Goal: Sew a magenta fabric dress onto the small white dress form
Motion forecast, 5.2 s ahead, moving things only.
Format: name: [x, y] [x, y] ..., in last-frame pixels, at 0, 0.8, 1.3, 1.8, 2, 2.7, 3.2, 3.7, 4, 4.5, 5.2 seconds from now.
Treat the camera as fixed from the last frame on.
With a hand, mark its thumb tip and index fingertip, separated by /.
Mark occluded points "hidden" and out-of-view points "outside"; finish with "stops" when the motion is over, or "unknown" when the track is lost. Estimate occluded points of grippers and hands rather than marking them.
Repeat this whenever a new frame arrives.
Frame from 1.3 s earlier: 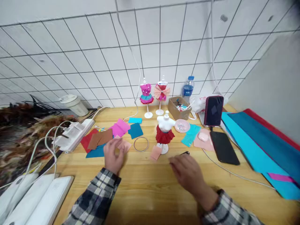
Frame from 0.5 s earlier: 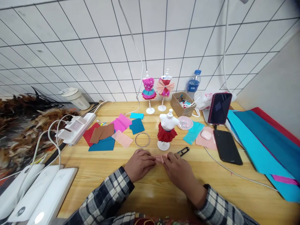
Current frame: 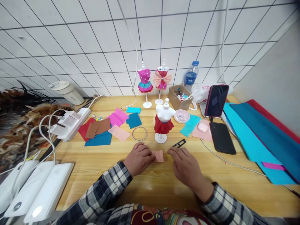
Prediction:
left hand: [153, 159]/[155, 159] [148, 159]/[151, 160] [151, 162]/[153, 159] [153, 165]/[152, 158] [150, 155]/[152, 156] [150, 152]/[147, 150] [161, 179]/[159, 155] [158, 175]/[157, 155] stops
right hand: [172, 161]/[164, 154] [162, 170]/[154, 162] [160, 172]/[153, 163] [164, 158]/[164, 158] [163, 156]/[164, 157] [160, 152]/[164, 155] [162, 153]/[165, 155] [166, 157]/[165, 157] [167, 155]/[166, 157] [161, 170]/[158, 153] [162, 176]/[158, 157]

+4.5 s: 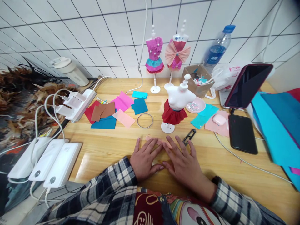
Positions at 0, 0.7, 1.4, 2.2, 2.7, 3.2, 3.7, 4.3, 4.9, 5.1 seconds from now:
peach fabric strip: [162, 142] [162, 141] [164, 144] [152, 156] stops
thin tape roll: [145, 120] [145, 120] [145, 120] [139, 114] [156, 137] [153, 140] [150, 138] [153, 139] [145, 126] [128, 112]
black thread snips: [189, 137] [189, 137] [189, 137] [208, 137] [210, 139] stops
left hand: [165, 167]/[164, 144] [163, 166]/[163, 144] [152, 158]/[154, 139] [139, 125]/[140, 124] [154, 150]/[160, 148] [155, 152]/[161, 149] [154, 148]/[159, 142] [152, 147]/[156, 146] [138, 127]/[140, 130] [131, 117]/[131, 115]
right hand: [166, 160]/[163, 143] [165, 166]/[163, 147] [180, 155]/[170, 143] [208, 140]/[206, 131] [157, 150]/[158, 138] [157, 150]/[160, 145] [160, 146]/[159, 145] [164, 144]/[162, 145] [160, 147]/[156, 147] [158, 144]/[157, 145]

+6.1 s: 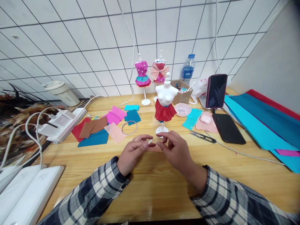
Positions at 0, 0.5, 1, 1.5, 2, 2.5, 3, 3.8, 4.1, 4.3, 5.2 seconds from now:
left hand: [149, 144]/[155, 145] [150, 153]/[159, 146] [151, 147]/[154, 149] [148, 148]/[154, 149] [149, 149]/[156, 148] [151, 148]/[154, 150] [150, 149]/[156, 152] [153, 155]/[162, 157] [153, 161]/[162, 161] [153, 163]/[162, 164] [149, 154]/[158, 152]
right hand: [158, 143]/[156, 136] [157, 148]/[152, 145] [155, 147]/[150, 146] [154, 151]/[147, 147] [156, 148]/[150, 144] [155, 151]/[149, 147] [154, 150]/[149, 148] [159, 145]/[160, 146] [176, 145]/[181, 149] [197, 112]/[202, 109] [164, 144]/[161, 144]

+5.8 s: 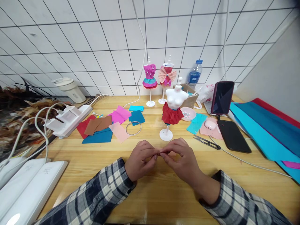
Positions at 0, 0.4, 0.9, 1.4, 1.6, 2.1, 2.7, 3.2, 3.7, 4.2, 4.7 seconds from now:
peach fabric strip: [164, 151] [164, 151] [164, 151] [164, 151] [164, 151] [164, 151] [164, 151] [164, 151] [155, 150] [155, 150] [153, 149]
light pink fabric piece: [120, 131] [120, 131] [120, 131] [120, 131] [120, 131] [120, 131] [120, 131] [122, 134] [125, 136] [120, 134] [110, 139]
left hand: [156, 155]/[164, 154] [159, 155]/[163, 157] [163, 162]/[171, 149] [179, 171]/[177, 158] [188, 165]/[181, 155] [187, 164]/[180, 154] [155, 136]/[154, 137] [128, 133]/[128, 133] [125, 130]/[125, 135] [121, 126]/[118, 129] [133, 136]/[132, 135]
right hand: [162, 152]/[161, 154] [161, 154]/[158, 154] [167, 151]/[165, 152] [184, 142]/[181, 143] [184, 143]/[181, 144] [186, 144]/[181, 144] [194, 135]/[190, 134] [179, 144]/[175, 143] [159, 153]/[156, 146] [161, 152]/[158, 149] [160, 156]/[156, 152]

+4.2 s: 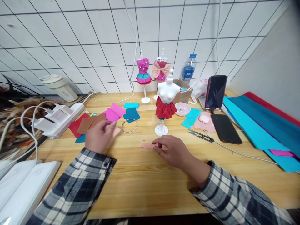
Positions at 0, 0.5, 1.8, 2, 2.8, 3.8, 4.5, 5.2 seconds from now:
thin tape roll: [129, 126] [129, 125] [146, 141] [144, 141] [142, 144] [125, 128] stops
light pink fabric piece: [115, 131] [104, 137] stops
left hand: [115, 124]/[112, 127] [128, 133]/[128, 132] [149, 155]/[154, 151] [148, 155]/[154, 153] [146, 151]/[147, 152] [142, 135]/[142, 136] [153, 142]/[155, 148] [154, 147]/[156, 148]
right hand: [156, 148]/[153, 145] [155, 151]/[151, 148] [153, 150]/[153, 142] [153, 150]/[154, 146] [155, 149]/[153, 151] [159, 145]/[157, 147] [161, 141]/[161, 138] [158, 146]/[156, 147]

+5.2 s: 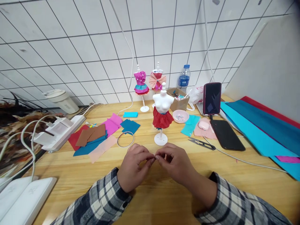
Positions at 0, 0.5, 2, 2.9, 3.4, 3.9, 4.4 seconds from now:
left hand: [153, 159]/[155, 160] [150, 157]/[151, 162] [156, 174]/[166, 175] [158, 168]/[161, 173] [159, 162]/[163, 164] [183, 182]/[177, 170] [186, 180]/[180, 167]
right hand: [157, 157]/[155, 158] [155, 159]/[150, 158] [194, 90]/[199, 90] [158, 167]/[156, 162] [171, 157]/[167, 160] [182, 149]/[179, 150] [185, 146]/[182, 149]

